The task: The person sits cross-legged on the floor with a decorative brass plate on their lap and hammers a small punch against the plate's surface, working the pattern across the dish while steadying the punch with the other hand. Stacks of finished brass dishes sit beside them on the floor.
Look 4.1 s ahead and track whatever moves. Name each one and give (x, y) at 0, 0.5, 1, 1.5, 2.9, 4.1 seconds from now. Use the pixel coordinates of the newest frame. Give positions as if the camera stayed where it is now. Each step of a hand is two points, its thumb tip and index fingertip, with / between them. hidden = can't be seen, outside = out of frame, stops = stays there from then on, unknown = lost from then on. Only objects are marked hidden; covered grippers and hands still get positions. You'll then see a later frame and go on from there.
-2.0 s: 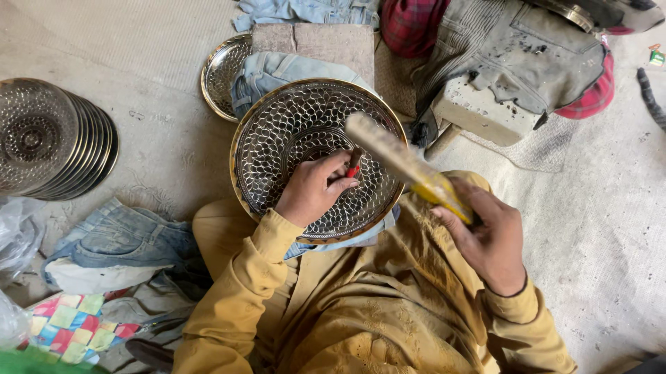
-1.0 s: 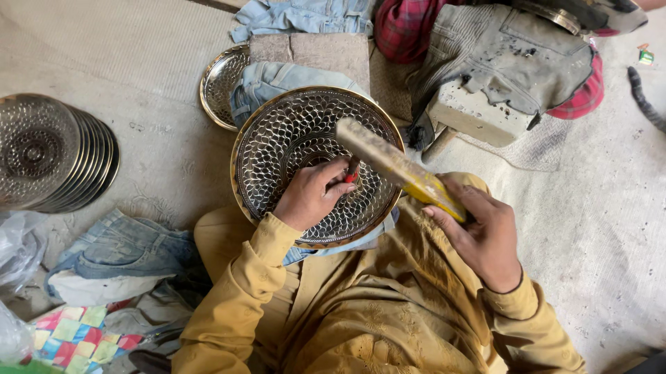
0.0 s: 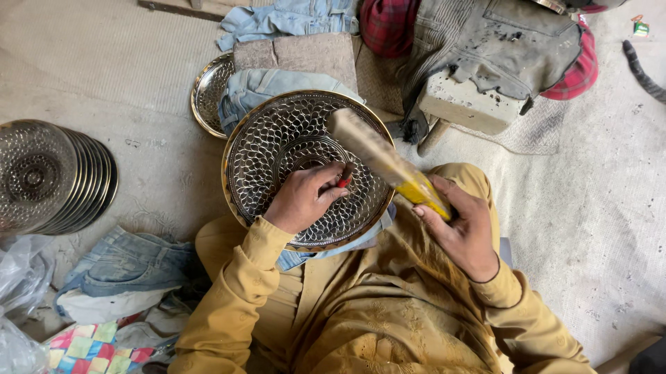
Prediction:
wooden mallet stick with yellow handle: (390, 165) (385, 172) (382, 177) (389, 174) (381, 186) (435, 75)
small metal punch with red grip: (344, 180) (343, 181) (343, 185) (342, 185) (341, 192) (298, 210)
left hand: (346, 192)/(348, 177) (345, 192)/(346, 174) (343, 194)/(345, 177) (342, 195)/(346, 178) (340, 199)/(342, 186) (306, 213)/(297, 202)
right hand: (413, 212)/(426, 178) (412, 214)/(423, 183) (409, 218)/(421, 187) (411, 219)/(424, 190) (404, 224)/(417, 196) (385, 142)/(404, 133)

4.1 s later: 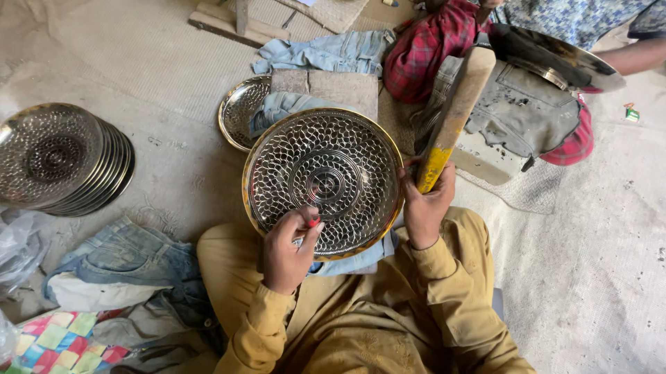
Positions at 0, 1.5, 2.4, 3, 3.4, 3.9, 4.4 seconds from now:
wooden mallet stick with yellow handle: (454, 119) (389, 162) (393, 163) (395, 168) (396, 170) (392, 178) (411, 173)
small metal punch with red grip: (311, 221) (351, 185) (354, 186) (355, 189) (354, 191) stops
left hand: (318, 226)/(312, 214) (357, 195)/(354, 178) (358, 198)/(356, 179) (357, 200)/(357, 182) (356, 201)/(356, 184) (356, 204)/(356, 190) (355, 206)/(356, 193)
right hand: (401, 171)/(420, 166) (440, 190)/(432, 169) (431, 190)/(434, 175) (435, 195)/(435, 177) (429, 198)/(431, 178) (434, 203)/(431, 182) (428, 202)/(432, 191)

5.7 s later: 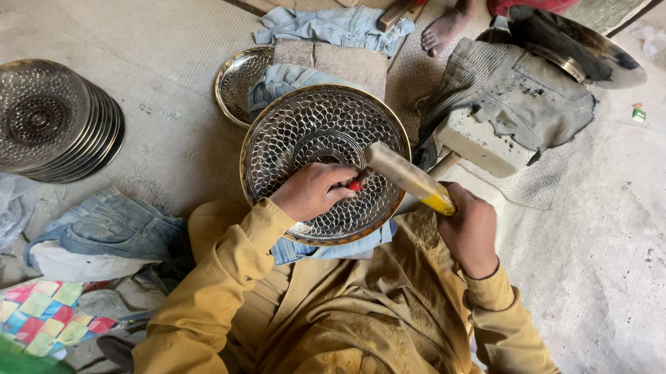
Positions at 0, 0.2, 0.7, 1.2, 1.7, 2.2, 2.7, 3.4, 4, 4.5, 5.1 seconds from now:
wooden mallet stick with yellow handle: (412, 180) (417, 184) (410, 184) (418, 189) (419, 194) (410, 195) (420, 195) (411, 199) (420, 203) (432, 188) (428, 138)
small metal punch with red grip: (357, 184) (356, 185) (355, 185) (355, 188) (353, 189) (352, 189) (351, 192) (347, 192) (346, 193) (292, 189) (327, 186)
left hand: (355, 195)/(355, 182) (355, 196)/(357, 180) (353, 196)/(356, 182) (352, 198)/(358, 184) (350, 202)/(354, 187) (349, 202)/(353, 188) (347, 201)/(355, 189) (343, 202)/(351, 189) (339, 202)/(348, 192) (303, 195)/(296, 178) (339, 198)/(330, 183)
right hand: (437, 207)/(441, 199) (431, 207)/(435, 202) (434, 210)/(441, 205) (437, 217)/(440, 206) (433, 217)/(439, 210) (435, 224)/(437, 207) (433, 222)/(436, 203) (428, 224)/(430, 213) (428, 225)/(433, 222) (394, 205)/(401, 198) (399, 170)/(420, 168)

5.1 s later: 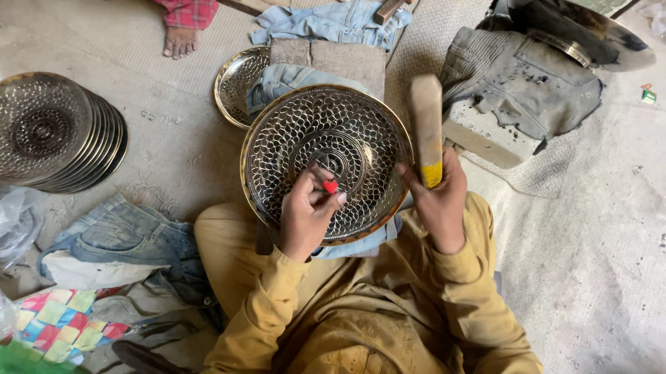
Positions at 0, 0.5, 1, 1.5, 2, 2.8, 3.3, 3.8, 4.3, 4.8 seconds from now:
wooden mallet stick with yellow handle: (429, 133) (410, 147) (398, 167) (401, 163) (404, 157) (401, 171) (406, 164) (405, 170) (398, 177) (407, 169)
small metal punch with red grip: (329, 186) (355, 171) (355, 173) (356, 171) (359, 174) (359, 179) (358, 178) (358, 180) stops
left hand: (342, 197)/(332, 183) (360, 182)/(356, 162) (360, 181)/(358, 164) (359, 183)/(358, 166) (360, 184)/(361, 166) (357, 186)/(363, 171) (360, 189)/(361, 174) (358, 190)/(364, 172) (357, 192)/(360, 180) (358, 193)/(360, 179)
right hand: (401, 166)/(422, 164) (427, 210)/(442, 166) (425, 207)/(438, 177) (424, 207)/(439, 178) (429, 206)/(444, 179) (424, 211)/(436, 184) (427, 210)/(444, 186) (425, 213)/(439, 191) (417, 218)/(429, 189) (422, 216)/(436, 187)

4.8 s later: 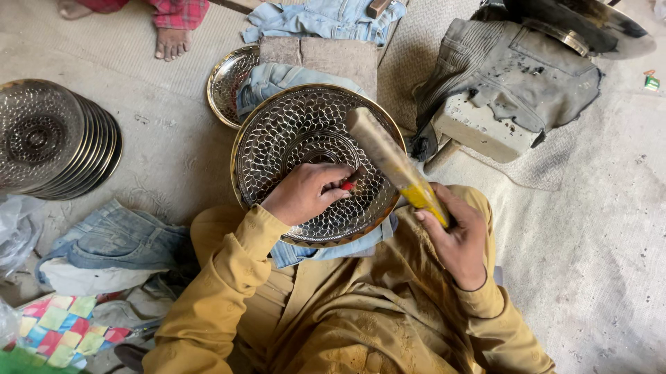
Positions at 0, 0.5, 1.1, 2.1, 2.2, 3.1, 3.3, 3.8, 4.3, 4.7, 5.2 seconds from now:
wooden mallet stick with yellow handle: (400, 168) (394, 176) (401, 179) (389, 187) (396, 185) (386, 189) (388, 189) (383, 190) (408, 181) (425, 102) (368, 113)
small metal punch with red grip: (350, 185) (349, 186) (348, 188) (345, 192) (345, 191) (339, 191) (340, 193) (337, 192) (317, 179) (257, 211) (323, 182)
left hand: (351, 194)/(352, 179) (347, 196)/(351, 181) (347, 198)/(351, 182) (342, 199)/(346, 187) (341, 201)/(347, 187) (335, 200)/(342, 187) (335, 202)/(342, 190) (333, 202)/(340, 185) (318, 185)/(322, 165) (271, 216)/(262, 200) (337, 191)/(325, 178)
right hand: (415, 215)/(429, 186) (414, 218)/(429, 190) (412, 222)/(427, 193) (411, 223)/(424, 197) (408, 225)/(422, 199) (402, 229)/(416, 201) (404, 228)/(418, 203) (403, 228)/(417, 204) (398, 222)/(417, 202) (395, 155)/(411, 145) (390, 147)/(404, 134)

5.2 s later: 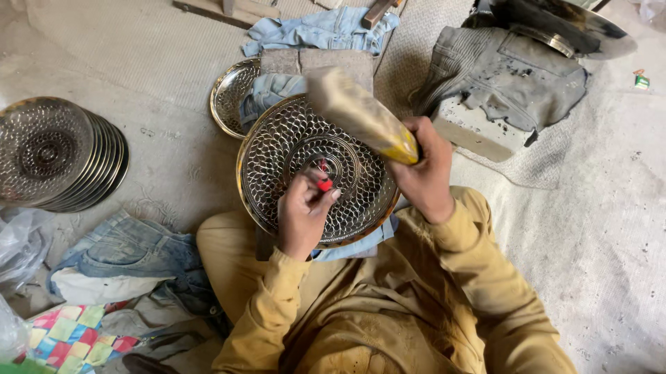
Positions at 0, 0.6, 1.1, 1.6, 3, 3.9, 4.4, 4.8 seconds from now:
wooden mallet stick with yellow handle: (364, 116) (397, 110) (379, 135) (377, 140) (378, 146) (377, 157) (383, 156) (394, 152)
small metal punch with red grip: (324, 184) (349, 168) (353, 170) (353, 170) (353, 174) (355, 180) stops
left hand: (337, 192)/(326, 180) (359, 176)/(351, 162) (359, 177)/(355, 162) (359, 179)/(355, 165) (358, 184)/(357, 169) stops
right hand: (386, 147)/(399, 134) (429, 146)/(440, 129) (437, 149)/(431, 134) (436, 158)/(428, 135) (434, 163)/(422, 140) (432, 175)/(422, 152) (437, 178)/(430, 159) (436, 184)/(429, 163)

